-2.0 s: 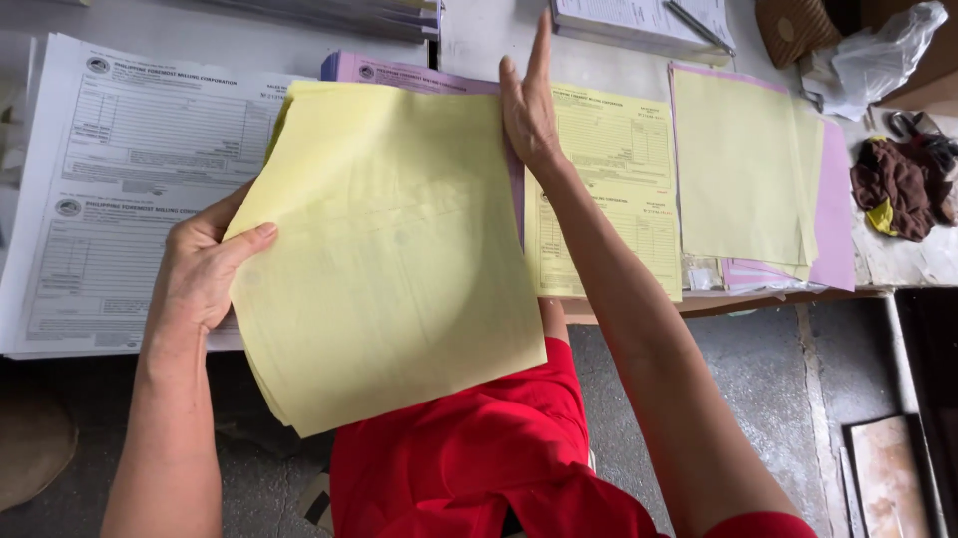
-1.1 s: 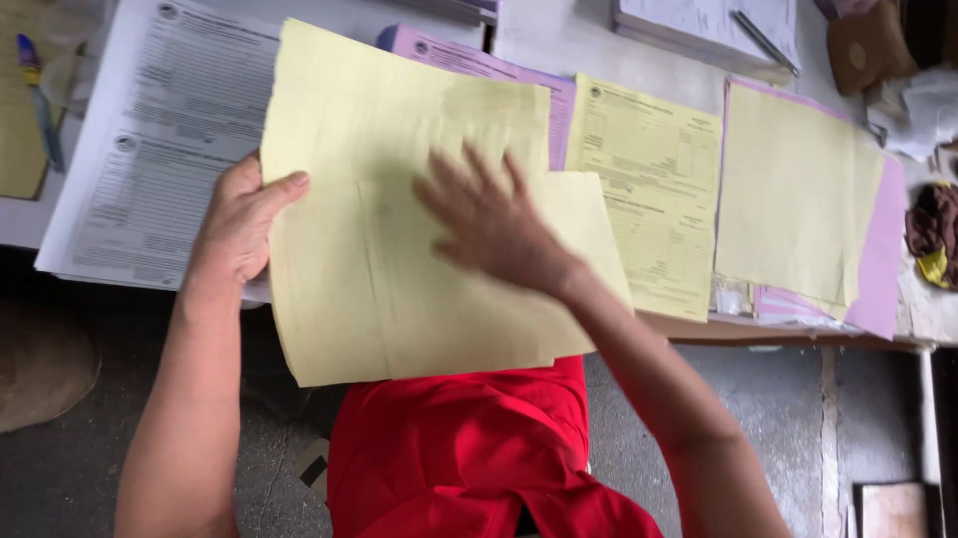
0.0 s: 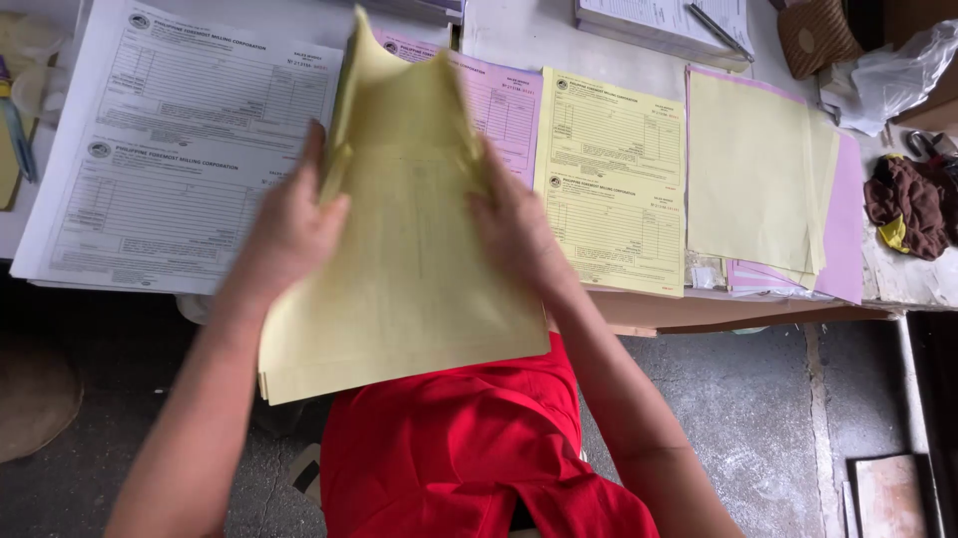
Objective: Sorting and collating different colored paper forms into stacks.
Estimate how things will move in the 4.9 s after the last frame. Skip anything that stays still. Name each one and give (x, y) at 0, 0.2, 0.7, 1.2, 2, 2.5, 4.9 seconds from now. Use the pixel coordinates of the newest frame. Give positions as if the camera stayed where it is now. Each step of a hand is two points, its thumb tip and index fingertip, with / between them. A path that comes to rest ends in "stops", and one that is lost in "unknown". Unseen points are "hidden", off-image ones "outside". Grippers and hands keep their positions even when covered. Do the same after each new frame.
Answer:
stack of yellow forms: (404, 239) (405, 241) (437, 136) (424, 103) (419, 152) (391, 221) (744, 94)
left hand: (349, 200)/(329, 118) (338, 172)/(325, 139) (259, 166)/(258, 148) (298, 108)/(243, 49) (295, 127)/(299, 106) (325, 163)/(331, 113) outside/(647, 22)
right hand: (477, 192)/(489, 133) (488, 186)/(485, 135) (601, 169)/(642, 117) (593, 119)/(629, 84) (535, 118)/(534, 92) (471, 230)/(458, 175) unknown

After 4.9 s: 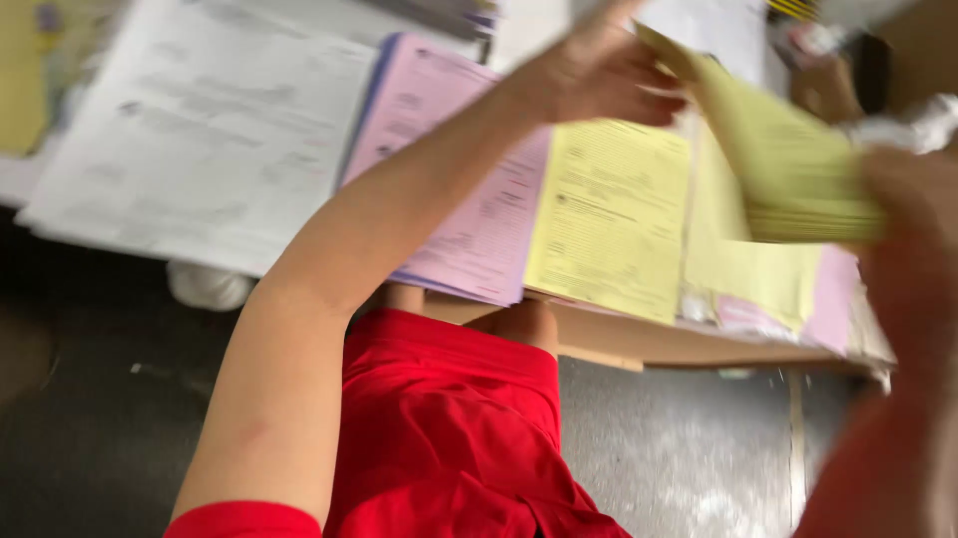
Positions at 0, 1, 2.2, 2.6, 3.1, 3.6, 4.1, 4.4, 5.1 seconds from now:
stack of yellow forms: (778, 149) (638, 205) (594, 178) stops
set of white, pink and yellow forms: (210, 134) (210, 134) (210, 134) (253, 144) (247, 128) (420, 41) (492, 145) (514, 165) (667, 221)
small clear plastic cup: hidden hidden hidden hidden hidden (131, 47) outside outside (352, 14)
left hand: outside/(690, 72) (538, 99)/(520, 95) (131, 237)/(131, 219) (220, 240)/(205, 218) (101, 249)/(78, 211) (94, 63)/(110, 22) (168, 4)/outside outside (362, 35)/outside

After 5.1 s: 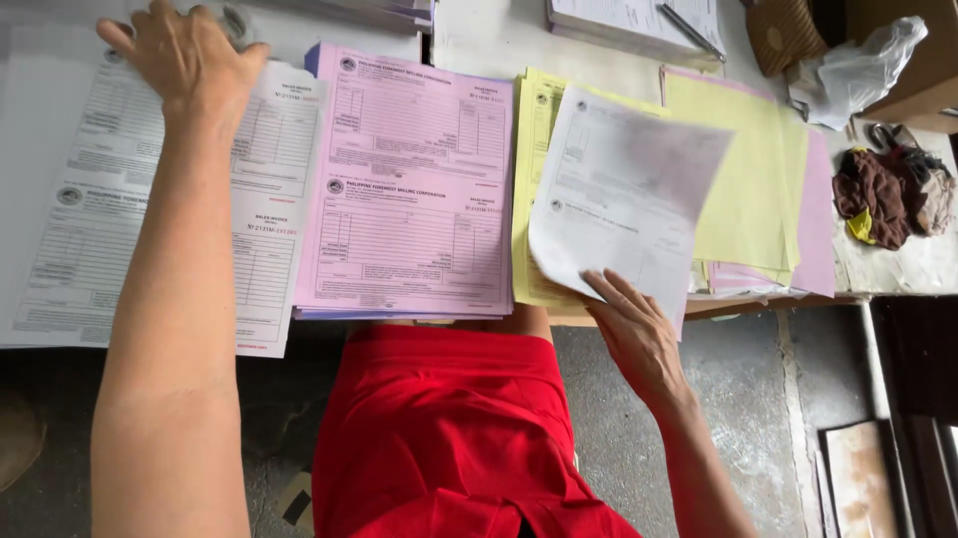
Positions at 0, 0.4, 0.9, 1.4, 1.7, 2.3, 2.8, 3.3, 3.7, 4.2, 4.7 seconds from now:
stack of yellow forms: (539, 164) (539, 164) (539, 164) (539, 164) (539, 164) (539, 164) (539, 164) (539, 164) (539, 164) (535, 229) (629, 185)
set of white, pink and yellow forms: (629, 202) (618, 195) (620, 188) (597, 183) (651, 176) (245, 205) (224, 210) (212, 165) (208, 170) (445, 84) (427, 193)
white printed form: (150, 202) (150, 202) (150, 202) (150, 202) (150, 202) (73, 291) (21, 259) outside (99, 252) hidden hidden
small clear plastic cup: (232, 27) (194, 4) (181, 29) (181, 29) (181, 29) (181, 29) (181, 29) (181, 29) (181, 29) hidden hidden
left hand: (251, 50)/(211, 10) (209, 43)/(196, 41) (209, 70)/(194, 33) (503, 267)/(506, 189) (429, 300)/(427, 239) (149, 367)/(151, 356) (87, 416)/(87, 399) (147, 283)/outside (109, 303)/outside (504, 317)/(493, 277) (610, 304)/(627, 260)
right hand: (590, 315)/(588, 298) (604, 296)/(613, 290) (622, 267)/(617, 255) (570, 268)/(571, 257) (660, 230)/(698, 186) (198, 375)/(185, 316) (221, 326)/(222, 320) (202, 318)/(198, 288) (221, 301)/(261, 289) (499, 63)/outside (447, 316)/(441, 298)

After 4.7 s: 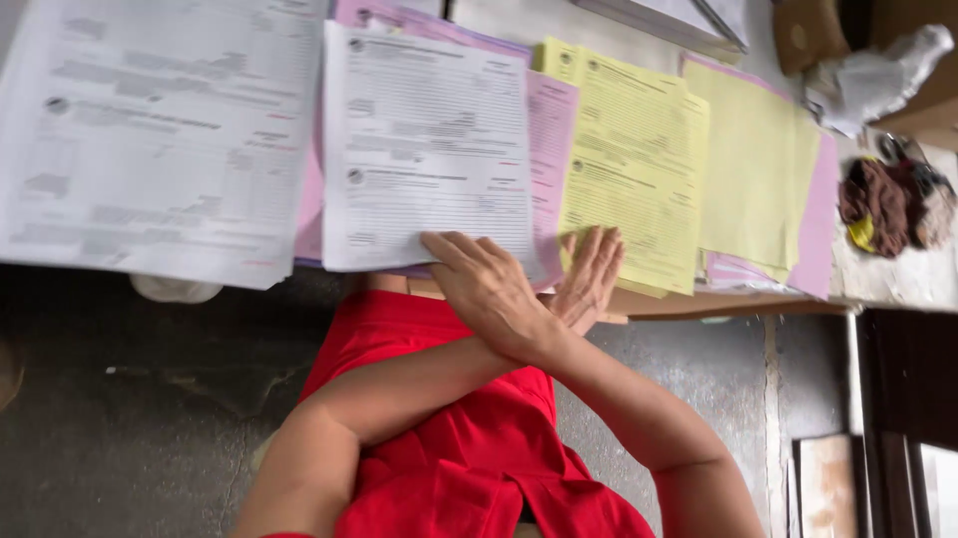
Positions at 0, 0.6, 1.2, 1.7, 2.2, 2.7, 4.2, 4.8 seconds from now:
stack of yellow forms: (632, 172) (582, 221) (582, 201) stops
set of white, pink and yellow forms: (434, 157) (579, 95) (609, 187) (616, 154) (618, 161) (629, 154) (872, 153) (618, 174)
white printed form: (165, 127) (165, 127) (165, 127) (133, 155) (86, 117) (373, 144) hidden hidden
left hand: (602, 289)/(623, 247) (579, 287)/(610, 249) (156, 286)/(153, 212) (118, 289)/(104, 278) (33, 207)/(30, 177) (387, 280)/(397, 267) (79, 321)/(75, 290) (67, 299)/(53, 285)
right hand: (445, 278)/(440, 260) (672, 131)/(699, 78) (605, 284)/(604, 266) (622, 243)/(623, 242) (625, 239)/(625, 237) (633, 234)/(633, 231) (740, 199)/(737, 175) (627, 272)/(629, 259)

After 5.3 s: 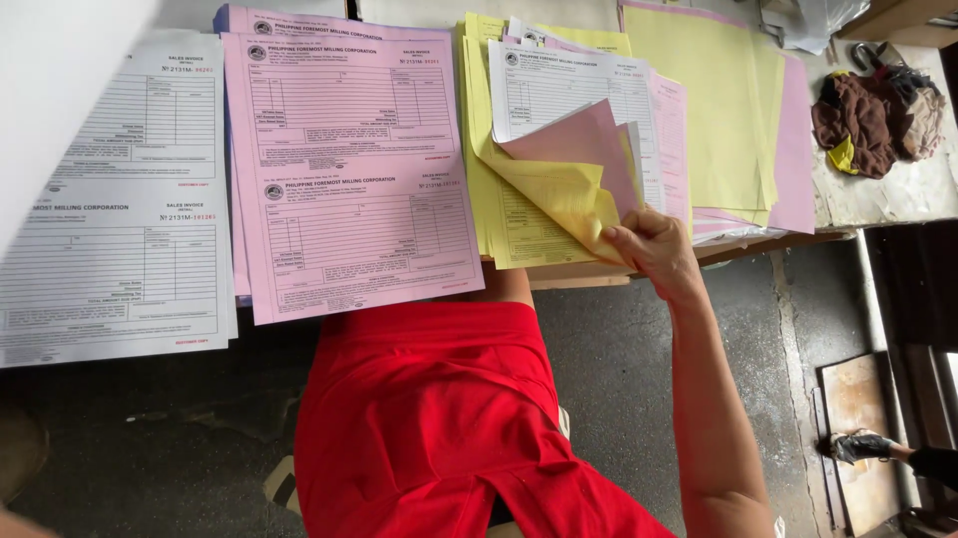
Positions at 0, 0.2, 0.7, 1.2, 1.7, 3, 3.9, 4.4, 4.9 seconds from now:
set of white, pink and yellow forms: (576, 142) (576, 144) (579, 144) (561, 146) (551, 153) (636, 87) (520, 82) (542, 90) (697, 131)
white printed form: (52, 105) (221, 189) (323, 178) (321, 153) (330, 143) hidden hidden hidden hidden
left hand: (40, 346)/(58, 320) (316, 302)/(334, 283) (356, 291)/(343, 283) (388, 252)/(405, 225) (449, 248)/(436, 175) (395, 65)/outside (378, 76)/(377, 49) (391, 135)/(277, 44) (391, 227)/(394, 187)
right hand: (608, 228)/(618, 246) (608, 228)/(618, 247) (604, 232)/(607, 231) (548, 251)/(560, 247) (570, 242)/(578, 234) (756, 125)/outside (634, 163)/(706, 114) (641, 109)/(639, 102) (748, 190)/(770, 183)

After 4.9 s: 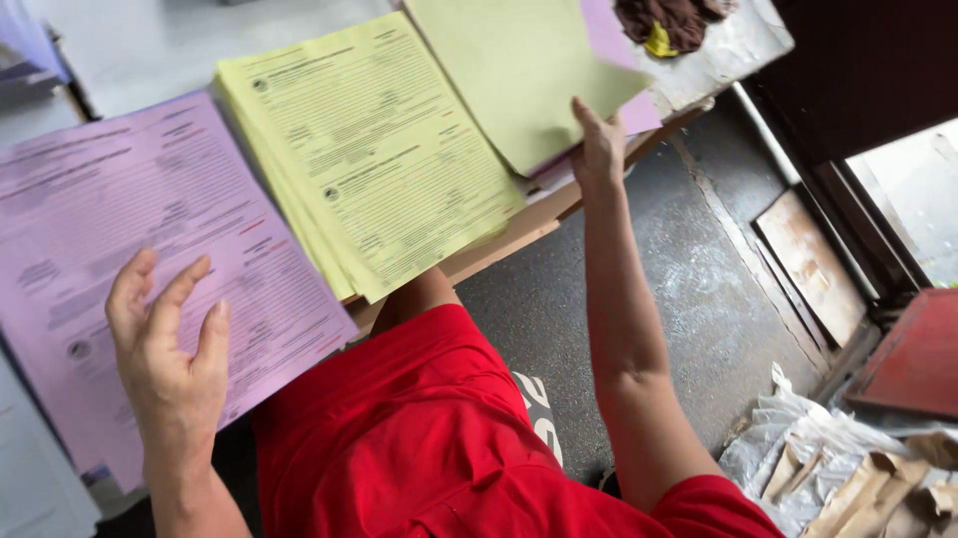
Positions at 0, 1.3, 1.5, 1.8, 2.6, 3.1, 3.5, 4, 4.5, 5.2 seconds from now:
stack of collated forms with yellow backs: (539, 90) (538, 60) (533, 66) (623, 60) (286, 241) (105, 202) (128, 223) (144, 185) (416, 84) (534, 55)
left hand: (226, 310)/(206, 271) (195, 325)/(188, 306) (157, 321)/(140, 302) (73, 345)/(61, 315) (215, 269)/(207, 257) outside (3, 353)/outside outside (294, 288)/(277, 260) (362, 291)/(341, 246)
right hand: (585, 102)/(603, 87) (597, 116)/(588, 111) (578, 123)/(597, 109) (645, 142)/(674, 102) (375, 219)/(379, 147) (420, 159)/(438, 87) (364, 160)/(401, 27) (373, 126)/(373, 87) (528, 60)/(536, 25) (506, 163)/(510, 130)

